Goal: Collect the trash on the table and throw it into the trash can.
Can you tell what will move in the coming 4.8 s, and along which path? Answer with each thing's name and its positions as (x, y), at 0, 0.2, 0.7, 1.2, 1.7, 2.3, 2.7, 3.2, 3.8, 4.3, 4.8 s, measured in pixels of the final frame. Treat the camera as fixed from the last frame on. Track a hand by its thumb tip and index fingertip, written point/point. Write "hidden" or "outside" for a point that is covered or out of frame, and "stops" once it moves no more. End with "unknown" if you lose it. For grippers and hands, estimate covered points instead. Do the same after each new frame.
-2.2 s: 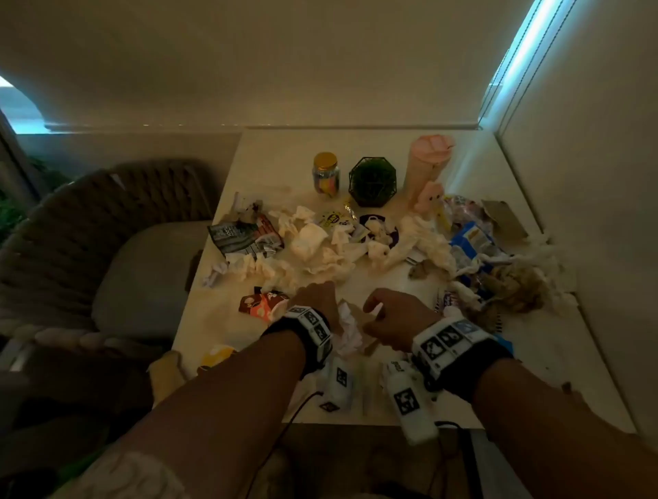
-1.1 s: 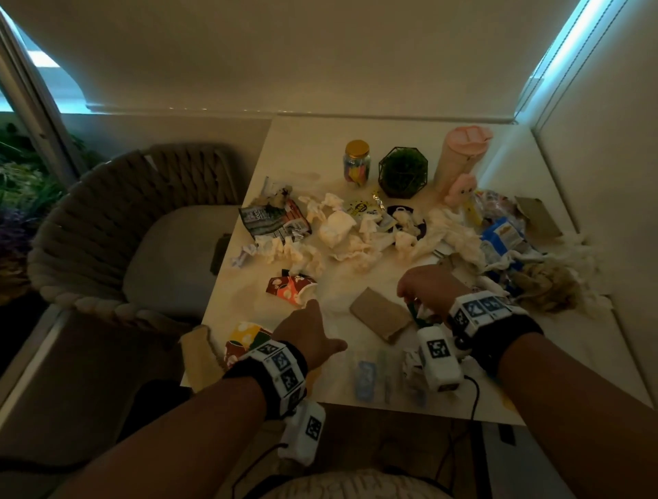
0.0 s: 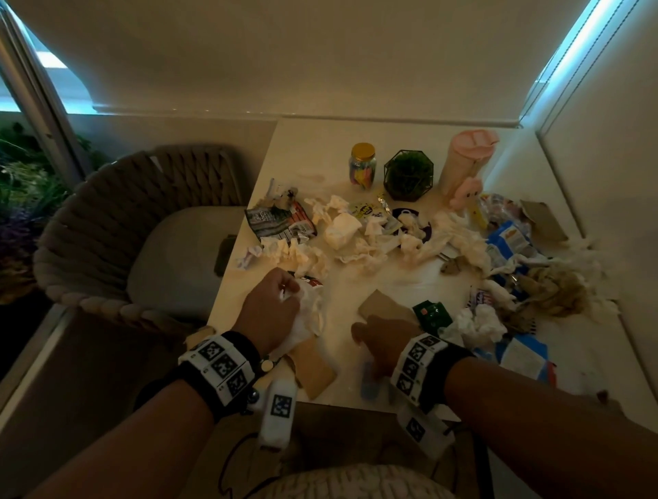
yellow and green flattened paper cup: (260, 344) (260, 344) (260, 344) (260, 344) (260, 347) (273, 354) (194, 326) (209, 362) (200, 359) (245, 334) (312, 303)
crumpled white paper: (298, 317) (295, 324) (274, 310) (225, 316) (246, 335) (256, 341) (169, 341) (195, 356) (182, 356) (225, 331) (284, 298)
brown cardboard piece: (385, 308) (385, 308) (385, 308) (385, 308) (376, 292) (358, 298) (294, 346) (287, 347) (294, 337) (308, 337) (352, 309)
long brown cardboard piece: (311, 367) (311, 367) (311, 367) (311, 367) (311, 367) (311, 367) (299, 367) (304, 370) (321, 362) (334, 362) (374, 342)
tan cardboard scrap: (199, 336) (199, 336) (199, 336) (199, 336) (199, 336) (199, 336) (202, 370) (196, 378) (190, 387) (231, 359) (255, 342)
clear plastic wrapper with blue label: (370, 382) (368, 376) (372, 304) hidden hidden (363, 321) (303, 344) (300, 343) (295, 342) (324, 326) (354, 308)
left hand: (295, 294)/(296, 291) (293, 303)/(297, 300) (281, 278)/(281, 302) (248, 312)/(230, 321) (264, 348)/(245, 326) (268, 339)/(251, 347) (183, 313)/(170, 337) (208, 337)/(199, 347) (201, 332)/(192, 346) (246, 305)/(234, 313) (296, 271)/(284, 270)
right hand: (374, 375)/(361, 337) (369, 360)/(368, 345) (372, 284)/(374, 291) (369, 314)/(387, 295) (371, 297)/(382, 283) (342, 284)/(362, 284) (293, 344)/(316, 336) (291, 341)/(295, 337) (294, 351)/(290, 311) (319, 346)/(320, 341) (351, 322)/(343, 309)

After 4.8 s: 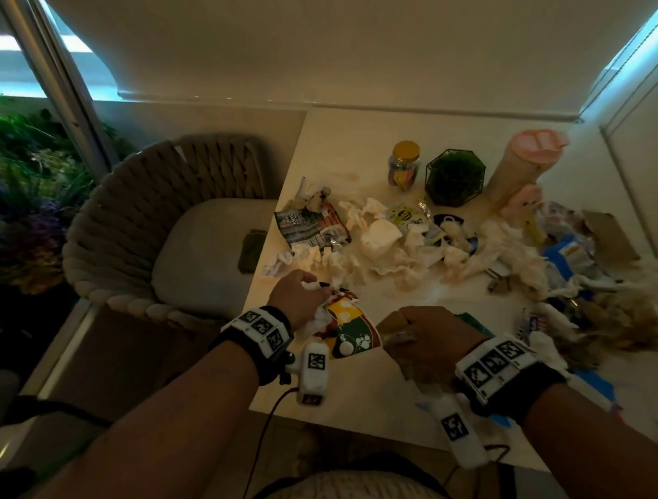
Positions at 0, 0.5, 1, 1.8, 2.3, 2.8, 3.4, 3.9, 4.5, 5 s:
yellow and green flattened paper cup: (351, 326) (358, 349) (361, 366) (361, 366) (361, 366) (361, 366) (361, 366) (361, 366) (361, 366) (370, 373)
red crushed paper cup: (331, 293) (340, 300) (336, 298) (69, 395) (111, 435) (172, 412) hidden hidden hidden hidden
crumpled white paper: (317, 314) (324, 320) (313, 324) (42, 450) (104, 463) hidden hidden hidden hidden hidden
brown cardboard piece: (396, 337) (402, 329) (411, 314) (116, 360) (117, 404) hidden hidden hidden hidden hidden
long brown cardboard piece: (416, 370) (425, 364) (435, 354) (157, 383) hidden hidden hidden hidden hidden hidden
tan cardboard scrap: (293, 367) (315, 351) (336, 336) (91, 434) (128, 466) hidden hidden hidden hidden hidden
clear plastic wrapper with blue label: (401, 341) (408, 337) (421, 325) (128, 361) hidden hidden hidden hidden hidden hidden
left hand: (331, 286)/(317, 282) (332, 293)/(314, 311) (329, 297)/(308, 314) (47, 407)/(52, 421) (96, 450)/(104, 462) (161, 422)/(163, 431) (141, 434)/(152, 436) (18, 438)/(29, 439) (166, 387)/(174, 381) (392, 370)/(363, 331)
right hand: (392, 349)/(382, 332) (397, 341)/(386, 329) (400, 327)/(398, 310) (116, 375)/(114, 361) (123, 405)/(123, 406) (174, 414)/(166, 418) (175, 408)/(173, 406) (77, 412)/(84, 402) (302, 423)/(307, 427) (457, 425)/(458, 426)

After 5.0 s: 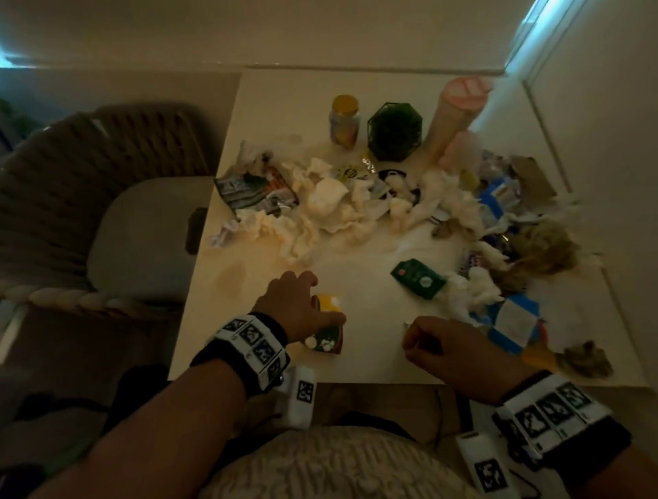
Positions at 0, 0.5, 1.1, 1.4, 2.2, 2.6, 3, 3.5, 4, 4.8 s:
yellow and green flattened paper cup: (327, 325) (325, 315) (363, 301) (416, 284) (394, 285) (392, 296) (408, 302) (412, 292) (430, 294) (386, 298)
blue and white torn carton: (433, 337) (433, 337) (435, 323) (504, 323) (454, 327) (461, 308) (455, 318) (446, 316) (482, 341) (443, 320)
dark green packet: (418, 278) (418, 278) (418, 278) (418, 278) (418, 278) (418, 278) (418, 278) (418, 278) (453, 289) (405, 285)
crumpled white tissue wad: (470, 292) (470, 292) (470, 292) (470, 292) (470, 292) (470, 292) (470, 292) (470, 292) (470, 292) (427, 302)
left hand: (346, 316)/(317, 287) (340, 304)/(324, 304) (373, 288)/(365, 288) (429, 273)/(420, 261) (408, 274)/(405, 265) (406, 283)/(401, 284) (424, 287)/(416, 285) (421, 278)/(420, 277) (451, 282)/(451, 265) (402, 284)/(396, 281)
right hand: (407, 353)/(407, 353) (462, 373)/(466, 339) (440, 330)/(432, 318) (510, 309)/(510, 304) (481, 313)/(476, 277) (480, 309)/(482, 271) (472, 298)/(451, 295) (453, 328)/(452, 285) (496, 344)/(485, 323) (457, 322)/(450, 309)

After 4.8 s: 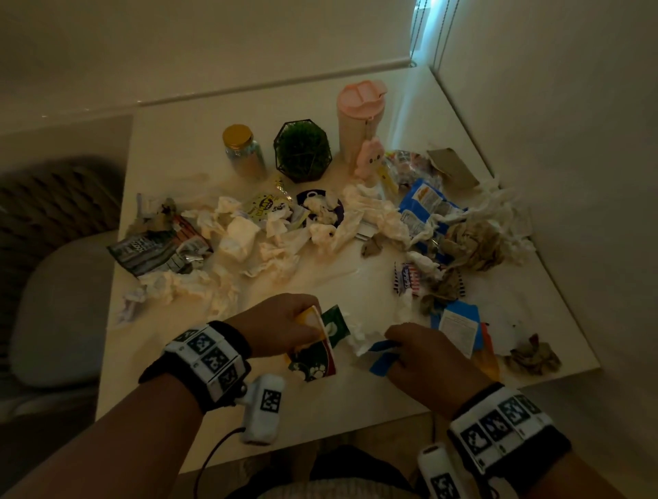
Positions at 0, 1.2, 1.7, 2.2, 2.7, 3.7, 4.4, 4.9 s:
yellow and green flattened paper cup: (313, 347) (286, 373) (246, 357) (240, 361) (181, 402) outside hidden hidden
blue and white torn carton: (378, 354) (370, 337) (371, 354) (341, 339) (271, 344) outside (117, 482) (123, 469)
dark green packet: (334, 324) (284, 346) (230, 326) (219, 328) (95, 393) hidden hidden hidden
red and blue striped wrapper: (411, 279) (391, 276) stops
left hand: (324, 329)/(318, 327) (286, 344)/(290, 338) (239, 327)/(243, 324) (232, 333)/(235, 328) (167, 373)/(168, 368) outside outside outside
right hand: (390, 358)/(383, 342) (376, 336)/(367, 328) (370, 357)/(360, 347) (337, 344)/(326, 318) (262, 351)/(240, 337) outside (109, 486)/(89, 491) outside

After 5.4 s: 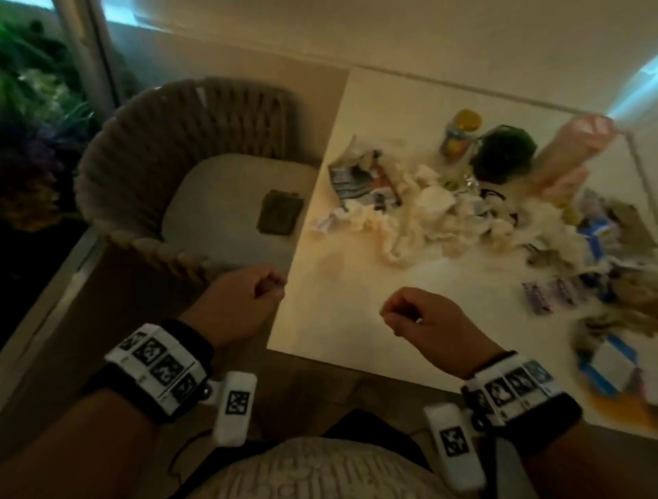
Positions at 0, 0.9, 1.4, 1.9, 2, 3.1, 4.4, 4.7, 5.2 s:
dark printed snack bag: (363, 184) (363, 184) (363, 184) (363, 184) (363, 184) (363, 184) (374, 192) (374, 195) (348, 193)
crumpled cream tissue strip: (372, 219) (372, 219) (370, 228) (365, 226) (370, 230) (310, 224) (338, 187) (340, 195) (295, 190)
crumpled cream tissue: (452, 233) (452, 233) (459, 230) (488, 233) (482, 238) (359, 214) (440, 197) (410, 210) (404, 176)
left hand: (283, 290)/(289, 283) (429, 247)/(426, 253) (367, 234)/(388, 224) (382, 227)/(372, 231) (392, 233)/(382, 215) (328, 218)/(318, 199) (356, 186)/(346, 181) (360, 186)/(347, 184) (334, 181)/(312, 188)
right hand: (384, 317)/(383, 320) (482, 263)/(477, 252) (476, 243)/(473, 237) (486, 234)/(477, 211) (491, 242)/(470, 219) (358, 227)/(356, 200) (426, 199)/(436, 200) (397, 212)/(403, 198) (400, 182)/(417, 165)

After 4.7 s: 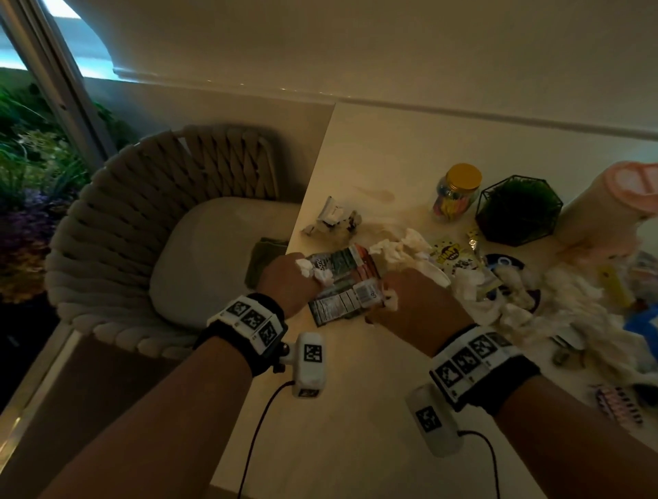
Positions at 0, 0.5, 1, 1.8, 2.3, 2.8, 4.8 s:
dark printed snack bag: (344, 283) (306, 289) (275, 281) (321, 271) (343, 294) (366, 321) hidden
crumpled cream tissue strip: (313, 271) (252, 275) (215, 276) (290, 235) (304, 257) (353, 296) hidden
crumpled cream tissue: (390, 300) (388, 246) (364, 242) (370, 306) (470, 326) (523, 327) hidden
crumpled grey and brown wrapper: (336, 219) (336, 219) (336, 219) (358, 309) (426, 322) (481, 340) (188, 423)
left hand: (327, 272)/(306, 278) (283, 283)/(262, 286) (234, 277)/(239, 281) (307, 243)/(307, 238) (321, 267)/(318, 275) (352, 290)/(335, 287) (201, 454)/(202, 451)
right hand: (369, 310)/(380, 286) (379, 259)/(403, 234) (363, 256)/(359, 241) (361, 310)/(366, 300) (450, 321)/(430, 317) (483, 325)/(488, 317) (184, 425)/(178, 410)

